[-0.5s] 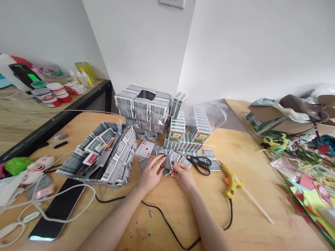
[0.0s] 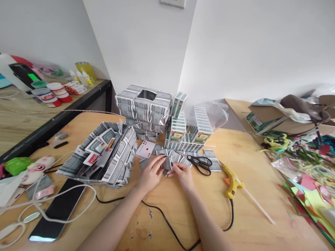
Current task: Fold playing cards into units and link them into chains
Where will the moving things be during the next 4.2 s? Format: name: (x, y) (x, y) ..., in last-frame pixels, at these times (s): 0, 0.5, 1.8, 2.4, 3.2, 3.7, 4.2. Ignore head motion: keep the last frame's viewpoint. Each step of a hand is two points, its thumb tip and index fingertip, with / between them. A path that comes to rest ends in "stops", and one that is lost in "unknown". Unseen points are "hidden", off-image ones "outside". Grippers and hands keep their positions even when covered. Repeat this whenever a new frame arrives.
folded playing card unit: (167, 163) (168, 165) (165, 166) (165, 172) (165, 168) (166, 164) (171, 163)
red-suit playing card: (145, 149) (145, 149) (145, 149) (145, 149) (145, 149) (148, 148) (153, 150)
left hand: (161, 168)/(167, 158) (162, 169)/(170, 159) (160, 164)/(162, 156) (164, 165)/(163, 168) (157, 163)/(156, 156) (149, 159)/(150, 150) (146, 158)/(149, 152)
right hand: (173, 164)/(169, 166) (172, 165)/(172, 168) (168, 169)/(168, 167) (169, 167)/(170, 172) (172, 166)/(168, 167) (174, 164)/(173, 164) (179, 162)/(179, 160)

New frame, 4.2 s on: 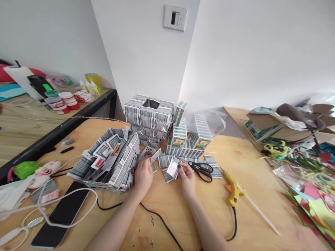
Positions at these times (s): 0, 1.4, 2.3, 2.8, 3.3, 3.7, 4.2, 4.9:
folded playing card unit: (173, 168) (177, 171) (188, 168) (188, 167) (186, 165) (185, 166) (181, 167) (175, 172)
red-suit playing card: (155, 155) (166, 171) (177, 162) (178, 161) (176, 161) (175, 161) (171, 163) (164, 170)
folded playing card unit: hidden (163, 159) (163, 161) (163, 161) (163, 163) (162, 163) (160, 163) (156, 168)
left hand: (149, 164)/(151, 157) (160, 167)/(160, 171) (163, 172)/(165, 158) (160, 167)/(161, 156) (158, 169)/(160, 157) (156, 168)/(159, 156) (156, 167)/(159, 156) (155, 164)/(159, 161)
right hand: (180, 167)/(180, 166) (179, 167)/(180, 165) (186, 168)/(191, 164) (186, 166)/(192, 164) (185, 166)/(190, 163) (184, 167)/(188, 163) (180, 167)/(184, 164) (174, 172)/(174, 167)

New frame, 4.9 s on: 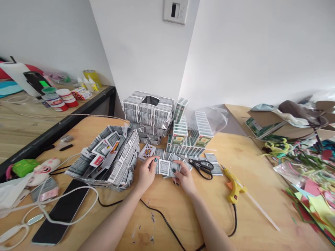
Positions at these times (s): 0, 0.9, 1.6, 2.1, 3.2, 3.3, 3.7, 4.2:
folded playing card unit: (175, 169) (173, 171) (171, 173) (171, 176) (178, 167) (178, 168) (185, 165) (185, 163)
folded playing card unit: (156, 166) (162, 170) (162, 171) (162, 173) (167, 160) (168, 160) (172, 161) (172, 160)
left hand: (155, 162)/(159, 159) (158, 166)/(164, 160) (158, 165)/(160, 160) (159, 166)/(164, 163) (150, 161)/(153, 154) (150, 161)/(153, 155) (147, 158)/(147, 159) (149, 157)/(149, 160)
right hand: (174, 170)/(174, 164) (171, 172)/(171, 165) (165, 181)/(167, 166) (165, 184)/(166, 167) (176, 169)/(182, 159) (176, 168)/(182, 159) (183, 164)/(183, 162) (183, 164)/(184, 164)

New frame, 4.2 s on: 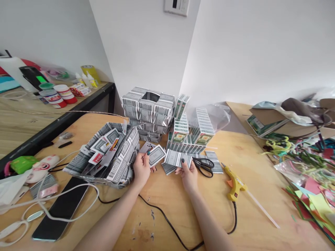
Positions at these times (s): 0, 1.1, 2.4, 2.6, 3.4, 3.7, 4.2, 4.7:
folded playing card unit: (185, 161) (197, 165) (199, 164) (199, 163) (159, 156) (153, 160) (153, 161) (154, 164)
red-suit playing card: hidden hidden (188, 165) (188, 165) (164, 168) (160, 171) stops
folded playing card unit: (172, 158) (182, 165) (178, 169) (178, 169) (169, 180) (166, 182) stops
flat grey-backed playing card: (155, 155) (168, 167) (169, 172) (169, 172) (176, 193) stops
left hand: (149, 155)/(149, 158) (163, 163)/(161, 166) (168, 165)/(164, 169) (168, 166)/(164, 170) (161, 162)/(163, 154) (157, 158)/(157, 150) (157, 157)/(159, 153) (155, 155)/(158, 154)
right hand: (183, 162)/(184, 161) (183, 163)/(182, 157) (178, 164)/(177, 162) (177, 164)/(176, 161) (169, 178)/(163, 172) (167, 179)/(162, 179) (164, 179)/(164, 181) (164, 180)/(164, 181)

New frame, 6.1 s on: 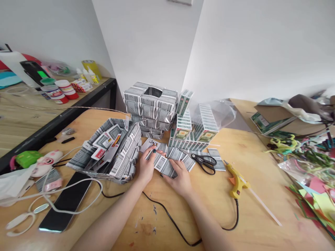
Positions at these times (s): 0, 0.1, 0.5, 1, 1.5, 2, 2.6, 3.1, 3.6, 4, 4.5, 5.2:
folded playing card unit: (154, 158) (154, 159) (157, 160) (158, 158) (151, 156) (154, 155) (154, 155) (155, 156) (150, 151) (150, 153) (145, 154) (145, 153)
folded playing card unit: (167, 168) (167, 168) (167, 168) (169, 166) (163, 161) (166, 160) (167, 160) (168, 160) (163, 151) (163, 151) (158, 149) (159, 148)
flat grey-backed playing card: hidden hidden hidden hidden (173, 165) (176, 163) (176, 164) (179, 163) (175, 151) (171, 149) (169, 146) (169, 145)
left hand: (156, 152)/(156, 148) (157, 153)/(157, 148) (160, 155)/(161, 151) (164, 158)/(160, 149) (156, 152)/(152, 145) (161, 158)/(155, 148) (162, 158)/(155, 149) (161, 157)/(155, 147) (158, 154)/(149, 144) (159, 155)/(147, 145) (156, 154)/(142, 146) (155, 154)/(142, 145)
right hand: (165, 175)/(167, 160) (165, 175)/(168, 160) (165, 175)/(168, 160) (166, 173)/(171, 157) (168, 170)/(173, 158) (172, 169)/(175, 157) (173, 170)/(175, 158) (179, 166)/(184, 153) (177, 163)/(179, 154) (174, 163)/(180, 153) (180, 161)/(186, 153) (183, 160)/(188, 152)

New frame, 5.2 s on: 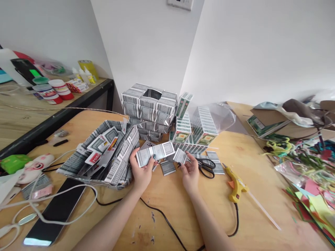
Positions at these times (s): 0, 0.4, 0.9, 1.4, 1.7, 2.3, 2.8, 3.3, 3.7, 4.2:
folded playing card unit: (158, 151) (158, 151) (158, 152) (163, 156) (162, 156) (161, 158) (158, 161) stops
flat grey-backed playing card: (168, 149) (169, 149) (169, 149) (174, 155) (173, 158) (171, 162) (168, 165) (167, 167) stops
folded playing card unit: (180, 156) (180, 156) (181, 157) (182, 159) (181, 163) (179, 168) (177, 170) (178, 173) stops
left hand: (154, 158)/(140, 148) (155, 159)/(141, 149) (155, 158)/(142, 149) (157, 159)/(146, 147) (156, 159)/(148, 146) (156, 158)/(149, 148) (157, 159)/(154, 158) (156, 159)/(151, 162) stops
right hand: (182, 164)/(188, 155) (182, 164)/(187, 155) (182, 164)/(187, 156) (180, 165)/(185, 153) (177, 167)/(182, 155) (173, 172)/(178, 158) (172, 176)/(175, 161) (173, 180)/(174, 165) stops

